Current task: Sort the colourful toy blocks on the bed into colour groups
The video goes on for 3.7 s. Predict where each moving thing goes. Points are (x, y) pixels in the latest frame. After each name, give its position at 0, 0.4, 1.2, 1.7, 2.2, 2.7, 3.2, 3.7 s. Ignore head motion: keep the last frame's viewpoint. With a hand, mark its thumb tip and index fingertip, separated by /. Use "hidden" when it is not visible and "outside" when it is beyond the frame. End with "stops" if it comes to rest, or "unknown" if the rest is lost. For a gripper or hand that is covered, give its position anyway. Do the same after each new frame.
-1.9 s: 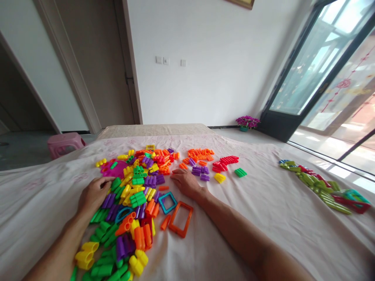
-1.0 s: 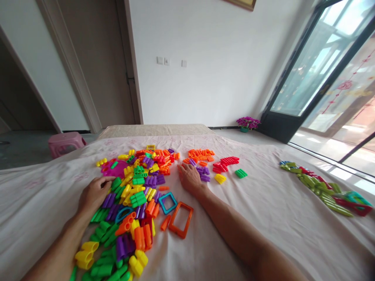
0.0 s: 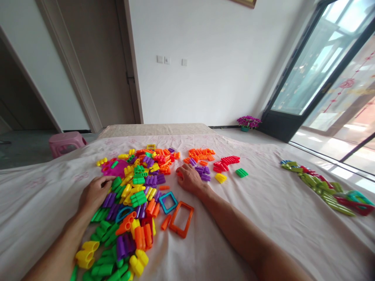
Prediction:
orange tube block: (180, 175) (179, 176) (178, 174) (180, 174) (192, 160) (205, 154) hidden hidden
right hand: (181, 177)/(177, 173) (181, 178)/(177, 174) (180, 176)/(176, 173) (181, 176)/(176, 173) (192, 162)/(190, 157) (206, 152)/(207, 150) (192, 162)/(189, 158) (191, 165)/(190, 165)

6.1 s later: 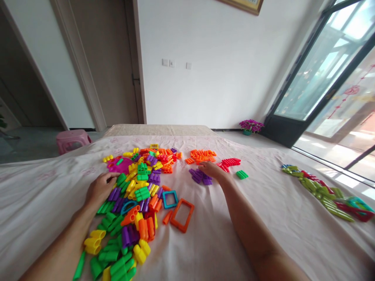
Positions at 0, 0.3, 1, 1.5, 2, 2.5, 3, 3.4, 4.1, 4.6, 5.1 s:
purple ridged block: (156, 179) (156, 179) (166, 177) (198, 174) stops
orange single peg: (166, 189) (166, 189) (166, 189) (166, 189) (165, 188) (189, 160) (198, 163) (198, 163) hidden hidden hidden
purple single peg: hidden hidden hidden hidden hidden hidden hidden (163, 185) (180, 172) hidden hidden
purple single peg: hidden hidden hidden hidden hidden hidden hidden hidden (163, 185) (163, 185) (182, 173)
right hand: (200, 167)/(199, 166) (188, 167)/(184, 167) (174, 181)/(167, 175) (199, 169)/(190, 165) (168, 189)/(159, 185) (190, 163)/(185, 159) (169, 182)/(158, 180) (168, 188)/(159, 185) (186, 173)/(181, 173) (172, 182)/(165, 178) (186, 176)/(183, 175)

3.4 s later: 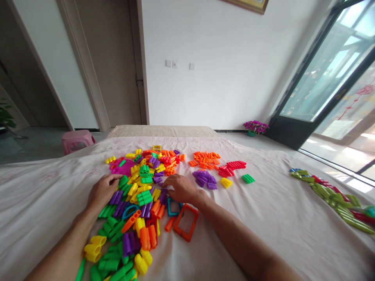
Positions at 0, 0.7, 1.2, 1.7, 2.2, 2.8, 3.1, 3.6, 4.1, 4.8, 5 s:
purple single peg: (165, 188) (184, 175) hidden hidden hidden hidden hidden hidden hidden hidden hidden
purple single peg: hidden (166, 188) (166, 188) (186, 176) (194, 183) hidden hidden hidden hidden hidden hidden
purple tube block: (163, 197) (163, 197) (163, 197) (163, 197) (163, 197) (171, 185) (193, 185) stops
yellow double tube block: (156, 194) (156, 194) (156, 194) (156, 194) (156, 194) (156, 194) (156, 194) (156, 194) (158, 198) (194, 165) (211, 172)
right hand: (171, 191)/(161, 188) (189, 176)/(184, 175) (175, 185)/(167, 181) (190, 179)/(186, 178) (167, 194)/(164, 188) (170, 182)/(169, 183) (193, 175)/(193, 179) (168, 194)/(160, 187) (163, 204)/(155, 196) (194, 170)/(193, 166) (212, 175)/(210, 170)

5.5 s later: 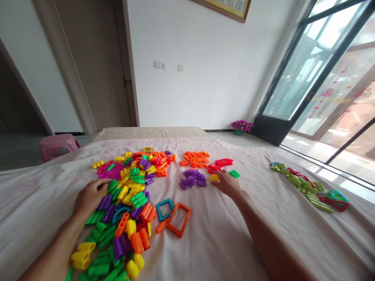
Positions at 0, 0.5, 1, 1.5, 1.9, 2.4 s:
right hand: (213, 182)/(216, 176) (210, 182)/(213, 179) (218, 172)/(216, 175) (215, 170)/(210, 176) (197, 179)/(195, 181) (168, 208)/(166, 208)

